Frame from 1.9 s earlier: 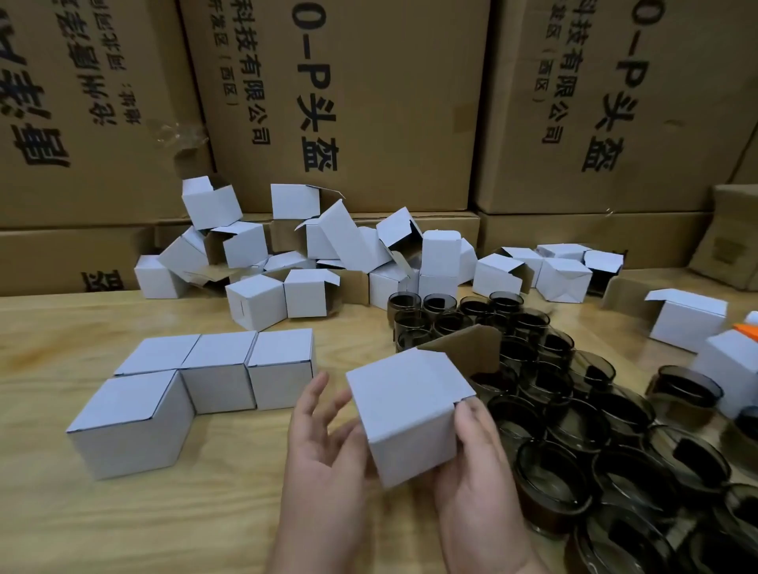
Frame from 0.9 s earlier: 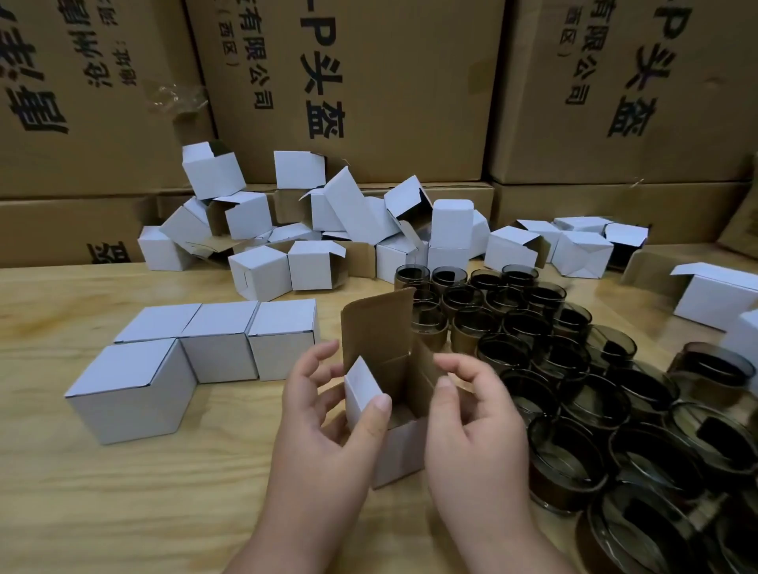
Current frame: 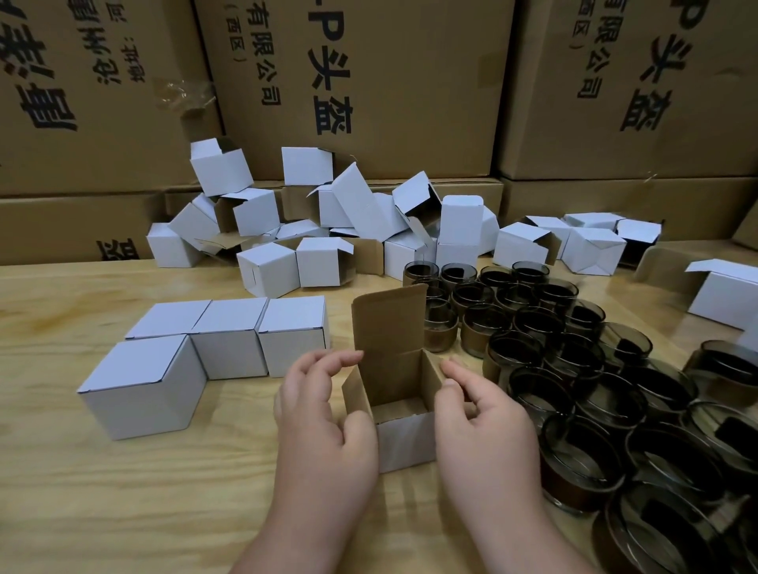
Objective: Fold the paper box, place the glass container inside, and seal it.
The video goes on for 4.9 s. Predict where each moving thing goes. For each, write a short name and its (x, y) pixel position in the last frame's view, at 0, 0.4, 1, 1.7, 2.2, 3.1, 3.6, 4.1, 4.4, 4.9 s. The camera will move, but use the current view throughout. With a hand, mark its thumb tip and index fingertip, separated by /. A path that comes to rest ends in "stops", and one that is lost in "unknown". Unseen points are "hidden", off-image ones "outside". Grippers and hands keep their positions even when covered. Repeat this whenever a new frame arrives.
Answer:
white paper box: (397, 412) (402, 419) (398, 414) (366, 370) (332, 364) (339, 367) (413, 419) (401, 420) (400, 421) (389, 423)
smoked glass container: (540, 399) (540, 399) (540, 399) (545, 395) (425, 418) (483, 370) (521, 358) (441, 361) (440, 363) (414, 386)
left hand: (349, 424)/(368, 357) (358, 427)/(402, 360) (429, 424)/(375, 341) (422, 417)/(344, 331) (380, 389)/(295, 326) (397, 386)/(305, 334) (447, 445)/(372, 335) (438, 437)/(359, 331) (439, 436)/(359, 331) (447, 442)/(356, 332)
right hand: (447, 382)/(436, 355) (450, 381)/(421, 368) (447, 383)/(428, 379) (467, 372)/(476, 350) (460, 413)/(431, 390) (500, 342)/(470, 345) (480, 380)/(543, 343) (403, 396)/(421, 386) (416, 393)/(419, 372) (401, 413)/(399, 413)

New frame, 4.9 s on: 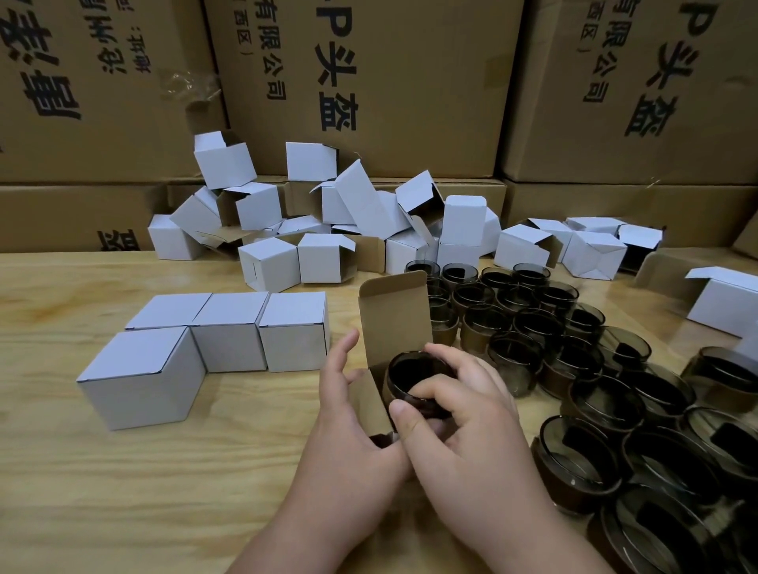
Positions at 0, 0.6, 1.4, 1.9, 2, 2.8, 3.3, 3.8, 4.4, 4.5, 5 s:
white paper box: (388, 420) (386, 423) (422, 426) (419, 424) (418, 424) (420, 422) (414, 421) (416, 421) (423, 421) (424, 420) (416, 411)
smoked glass container: (415, 383) (411, 399) (415, 402) (412, 403) (412, 402) hidden hidden hidden hidden hidden hidden
left hand: (446, 440)/(358, 328) (441, 433)/(362, 329) (309, 371)/(321, 341) (364, 379)/(360, 361) (375, 388)/(369, 365) (387, 398)/(385, 351) (393, 399)/(357, 330) (391, 397)/(395, 351) (398, 390)/(397, 358) (406, 401)/(394, 355) (401, 400)/(396, 365)
right hand: (400, 410)/(398, 411) (399, 402)/(417, 450) (480, 364)/(492, 326) (485, 373)/(479, 342) (478, 371)/(465, 347) (484, 375)/(433, 380) (444, 390)/(440, 373) (442, 383)/(444, 366) (477, 368)/(467, 344) (476, 367)/(469, 343) (457, 377)/(450, 360)

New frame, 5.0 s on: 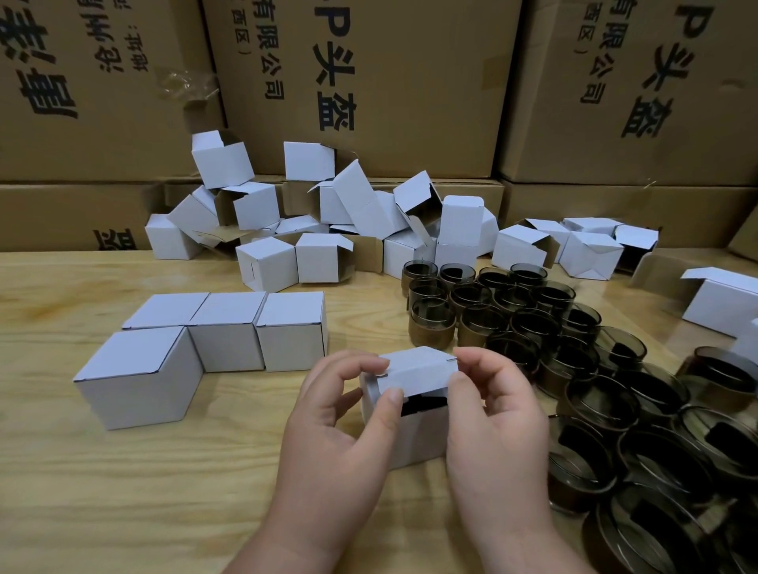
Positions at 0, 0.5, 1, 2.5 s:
left hand: (398, 400)/(393, 365) (396, 397)/(394, 380) (393, 410)/(394, 393) (381, 396)/(358, 352)
right hand: (454, 377)/(447, 360) (444, 364)/(445, 369) (442, 373)/(445, 380) (448, 386)/(452, 376)

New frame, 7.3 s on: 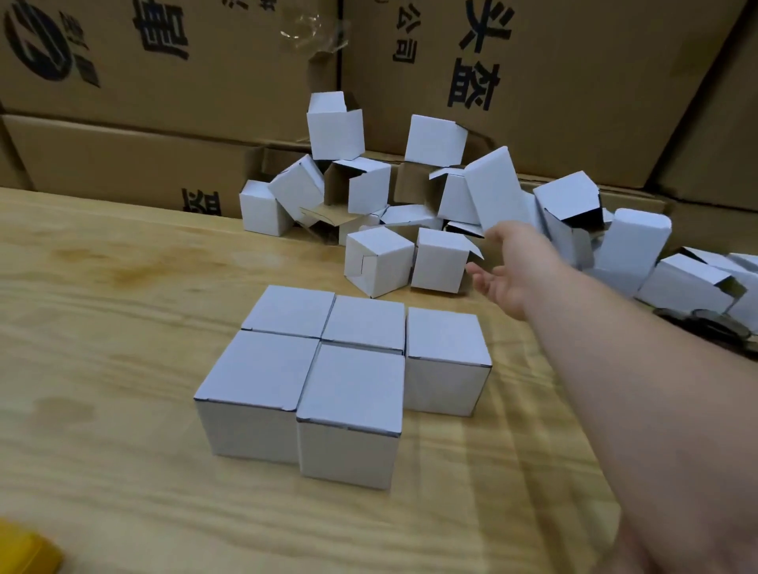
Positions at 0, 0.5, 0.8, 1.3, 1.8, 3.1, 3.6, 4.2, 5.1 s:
white paper box: (442, 260) (443, 241) (479, 204) (600, 411) (554, 404) (548, 481) (566, 464) (552, 422) (528, 422)

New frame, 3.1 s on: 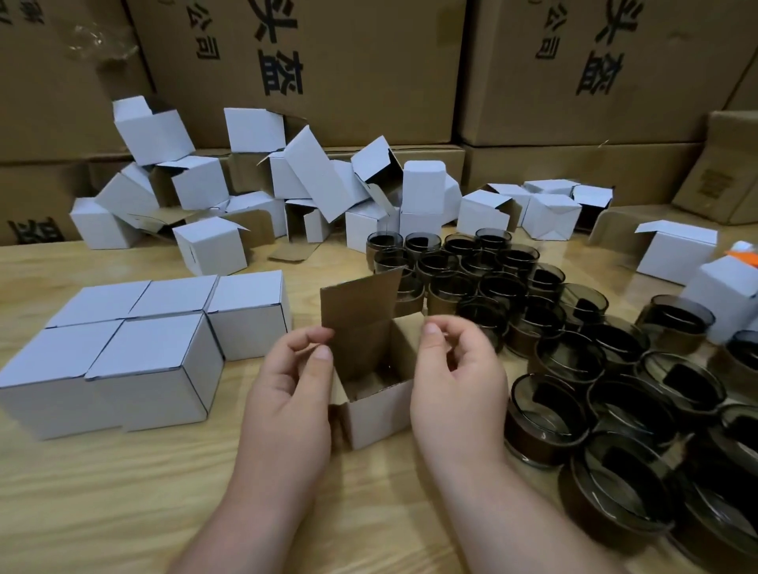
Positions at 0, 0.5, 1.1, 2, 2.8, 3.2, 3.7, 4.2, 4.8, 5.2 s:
white paper box: (373, 385) (378, 366) (349, 336) (340, 342) (339, 369) (346, 360) (355, 359) (370, 368) stops
smoked glass container: (482, 322) (482, 322) (483, 314) (449, 294) (367, 326) (359, 347) (354, 356) (373, 361) hidden hidden
left hand: (323, 345)/(336, 332) (413, 428)/(354, 298) (386, 392)/(315, 290) (381, 387)/(310, 305) (389, 386)/(328, 302) (385, 395)/(341, 307) (395, 384)/(325, 299) (403, 410)/(320, 330) (398, 399)/(368, 345) (384, 383)/(375, 347)
right hand: (431, 325)/(422, 322) (444, 334)/(423, 313) (441, 323)/(445, 298) (449, 318)/(442, 306) (361, 359)/(350, 342) (357, 367)/(339, 358) (403, 338)/(403, 286) (413, 336)/(395, 336) (404, 363)/(399, 296) (402, 350)/(400, 298)

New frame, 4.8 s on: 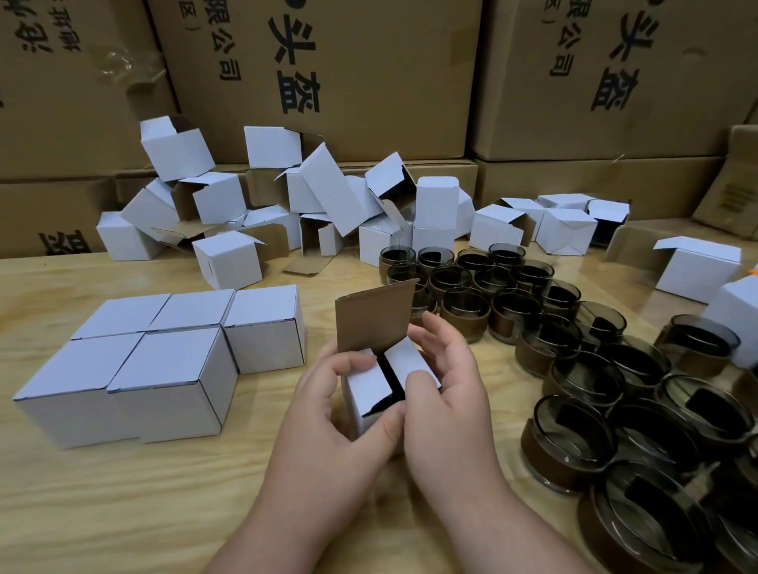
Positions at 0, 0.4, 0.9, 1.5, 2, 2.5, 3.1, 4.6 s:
white paper box: (385, 385) (384, 388) (385, 391) (394, 398) stops
left hand: (411, 420)/(381, 363) (398, 403)/(388, 366) (373, 391)/(339, 323) (380, 387)/(375, 355) (383, 395)/(381, 369) (383, 405)/(378, 393) (360, 389)/(345, 341) (368, 398)/(348, 337)
right hand: (417, 383)/(413, 315) (416, 369)/(413, 316) (418, 368)/(419, 321) (446, 344)/(421, 326) (442, 348)/(414, 342) (439, 367)/(414, 349) (437, 370)/(415, 348) (436, 380)/(414, 354)

